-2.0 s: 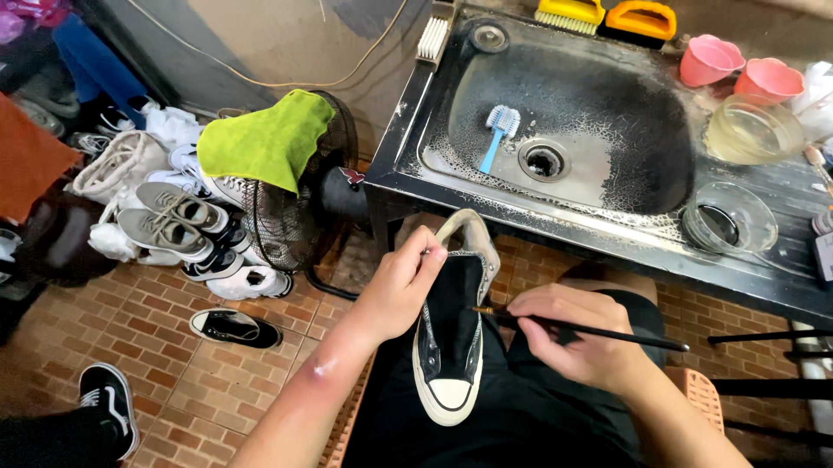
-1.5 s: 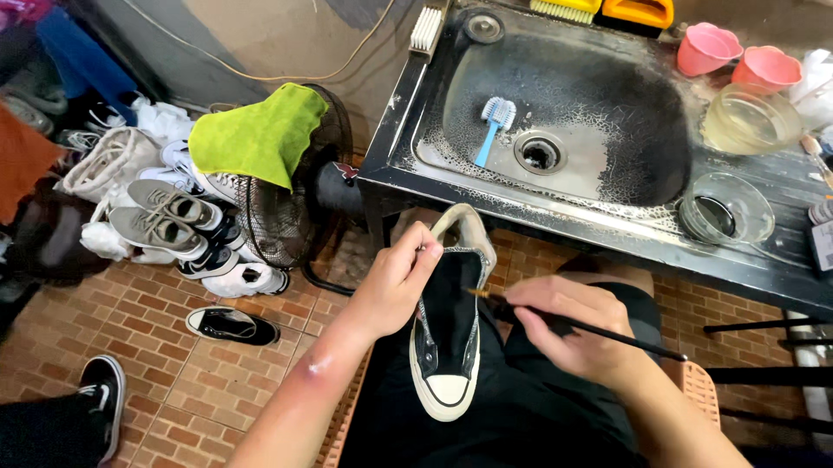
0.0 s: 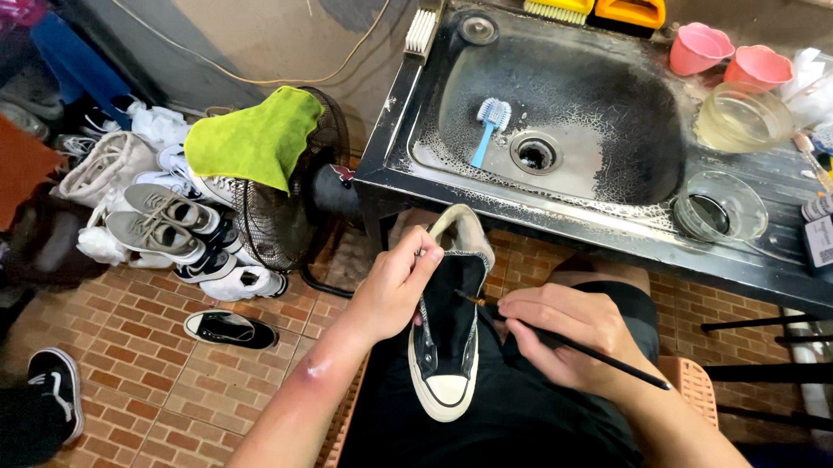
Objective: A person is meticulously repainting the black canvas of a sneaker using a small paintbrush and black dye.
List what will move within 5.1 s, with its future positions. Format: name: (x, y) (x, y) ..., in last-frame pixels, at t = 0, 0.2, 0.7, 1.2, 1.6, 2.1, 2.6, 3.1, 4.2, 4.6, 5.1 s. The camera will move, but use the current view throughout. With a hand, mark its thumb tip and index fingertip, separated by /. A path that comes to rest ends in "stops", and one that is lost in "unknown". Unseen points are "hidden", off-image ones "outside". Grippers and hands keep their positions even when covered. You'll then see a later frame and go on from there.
thin black paintbrush: (564, 341) (565, 340) (627, 326) outside outside outside (829, 240) (585, 339) (564, 340) (563, 341) (554, 365)
left hand: (438, 250)/(429, 267) (438, 250)/(429, 267) (437, 251)/(428, 267) (446, 253)/(443, 261) (437, 242)/(443, 247) (436, 240)/(441, 247) (443, 238)/(434, 246) stops
right hand: (512, 319)/(503, 312) (513, 313)/(506, 309) (570, 290)/(563, 283) outside/(829, 207) (798, 220)/(788, 219) (786, 222)/(778, 222) (803, 228)/(780, 230) (543, 325)/(539, 315) (522, 326)/(519, 324) (520, 325)/(514, 321) (515, 351)/(507, 348)

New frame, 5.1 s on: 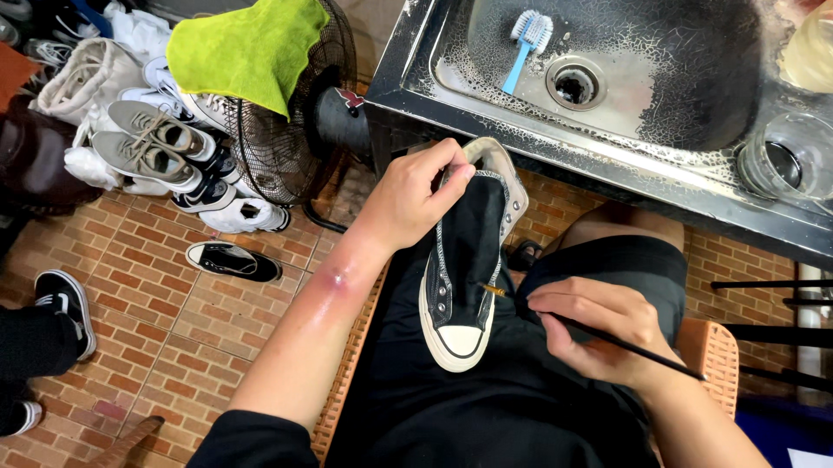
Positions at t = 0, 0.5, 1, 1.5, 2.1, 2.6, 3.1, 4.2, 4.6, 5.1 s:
thin black paintbrush: (588, 330) (575, 348) (563, 373) (534, 374) (533, 373) (534, 376) (536, 365) (538, 354) (729, 273) outside
left hand: (468, 168)/(453, 180) (469, 171)/(453, 181) (482, 180)/(474, 175) (490, 183)/(473, 184) (488, 185)/(472, 185) (486, 183)/(472, 184) (485, 180)/(471, 184) (480, 178)/(469, 179) stops
right hand: (544, 311)/(534, 307) (533, 328)/(527, 312) (519, 341)/(511, 330) (502, 347)/(495, 334) (500, 348)/(492, 332) (502, 347)/(497, 328) (505, 344)/(498, 324) (508, 336)/(497, 319) (721, 289)/(702, 272) outside

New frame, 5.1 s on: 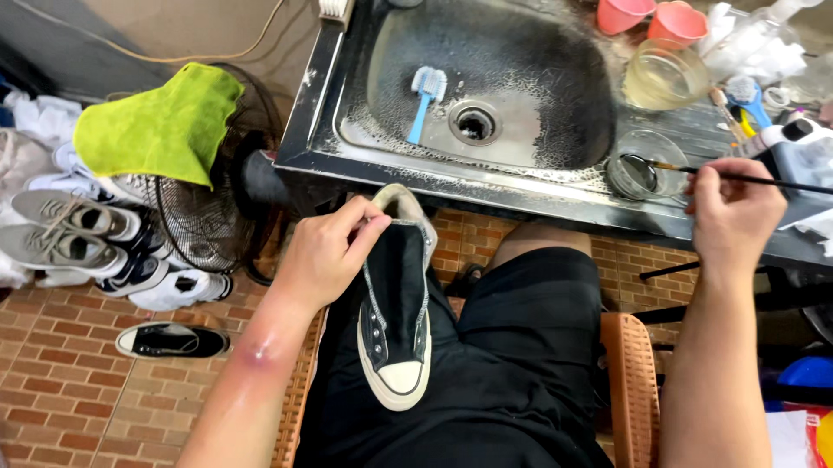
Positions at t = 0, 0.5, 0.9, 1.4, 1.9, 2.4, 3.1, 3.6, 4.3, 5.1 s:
black high-top sneaker with white toe cap: (396, 298) (396, 300) (395, 303) (386, 304) (380, 307) stops
thin black paintbrush: (735, 178) (736, 175) (746, 176) (550, 368) (486, 363) (471, 375) (452, 398) (457, 394) (465, 387) (473, 377)
left hand: (381, 222)/(374, 226) (379, 221)/(372, 227) (379, 223)/(372, 230) (379, 221)/(372, 225) (377, 223)/(368, 228) (377, 222)/(370, 225) (394, 235)/(379, 236) (394, 233)/(379, 238) (389, 230)/(376, 235) (386, 228)/(378, 235)
right hand: (709, 168)/(706, 168) (690, 171)/(684, 173) (699, 171)/(691, 172) (517, 351)/(507, 345) (438, 351)/(433, 348) (431, 360)/(422, 352) (415, 373)/(404, 365) (418, 376)/(408, 366) (425, 375)/(417, 364) (428, 359)/(419, 349)

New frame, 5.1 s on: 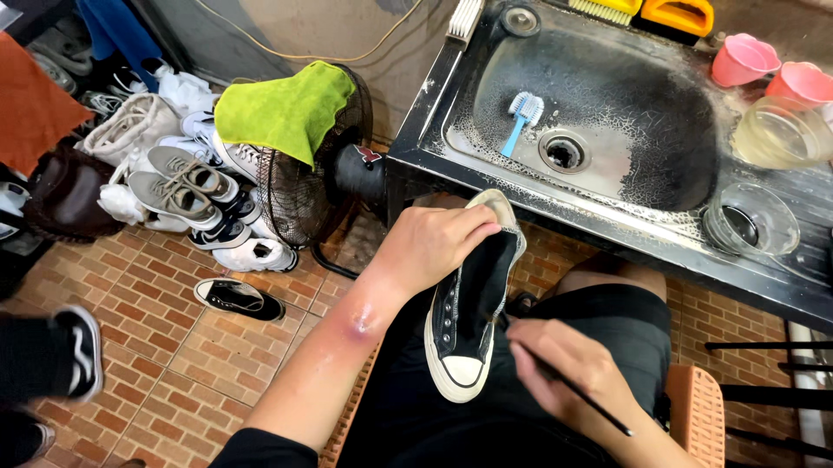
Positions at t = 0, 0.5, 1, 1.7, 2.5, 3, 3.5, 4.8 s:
black high-top sneaker with white toe cap: (472, 296) (473, 296) (470, 301) (474, 299) (494, 289) (483, 294) (476, 295) (472, 295)
thin black paintbrush: (557, 374) (542, 371) (559, 378) (608, 384) (794, 351) outside outside outside
left hand: (493, 224)/(483, 229) (493, 224)/(482, 230) (492, 226)/(481, 229) (494, 233)/(488, 233) (461, 214)/(465, 221) (455, 221)/(456, 230) (453, 263)/(443, 259) (443, 269)/(439, 264)
right hand: (514, 349)/(507, 337) (509, 352)/(501, 339) (512, 352)/(503, 341) (564, 348)/(556, 336) unknown

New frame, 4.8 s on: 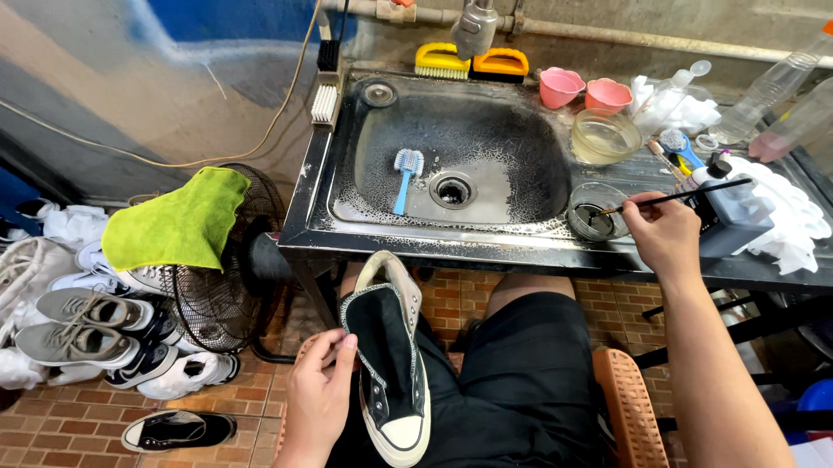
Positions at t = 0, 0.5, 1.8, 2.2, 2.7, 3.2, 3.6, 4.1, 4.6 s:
thin black paintbrush: (672, 198) (694, 207) (479, 338) (476, 343) (467, 374) (456, 386) (456, 386) (462, 356) (460, 359)
left hand: (351, 344)/(351, 338) (344, 340)/(352, 346) (342, 336)/(348, 355) stops
right hand: (629, 204)/(625, 208) (650, 198)/(646, 203) (427, 340)/(425, 340) (427, 342)/(423, 339) (423, 365)/(418, 359) (415, 375)/(410, 367) (415, 375)/(411, 366) (423, 344)/(416, 335) (421, 355)/(417, 353)

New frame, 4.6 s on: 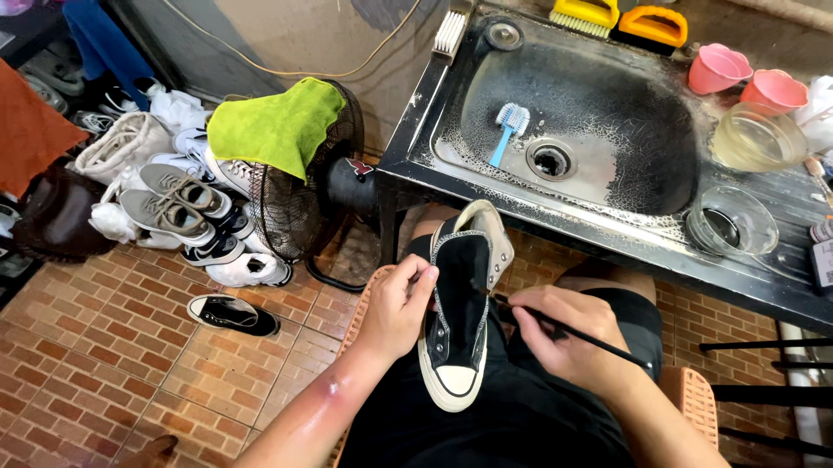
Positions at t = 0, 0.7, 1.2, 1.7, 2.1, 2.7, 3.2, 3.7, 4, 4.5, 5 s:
thin black paintbrush: (560, 325) (757, 298) outside outside (807, 257) (585, 374) (564, 358) (559, 360) (547, 357) (532, 368) (542, 362)
left hand: (432, 269)/(430, 290) (432, 267)/(426, 292) (433, 287)/(436, 283) (441, 321)/(441, 323) (450, 321)/(439, 324) (443, 320)/(431, 329) stops
right hand: (517, 310)/(513, 306) (743, 281)/(720, 264) (810, 227)/(803, 228) (791, 222)/(785, 226) (791, 243)/(778, 240) (534, 348)/(530, 344) (521, 334)/(516, 327) (513, 337)/(510, 331) (505, 340)/(503, 329) (491, 350)/(487, 338) (503, 354)/(497, 348)

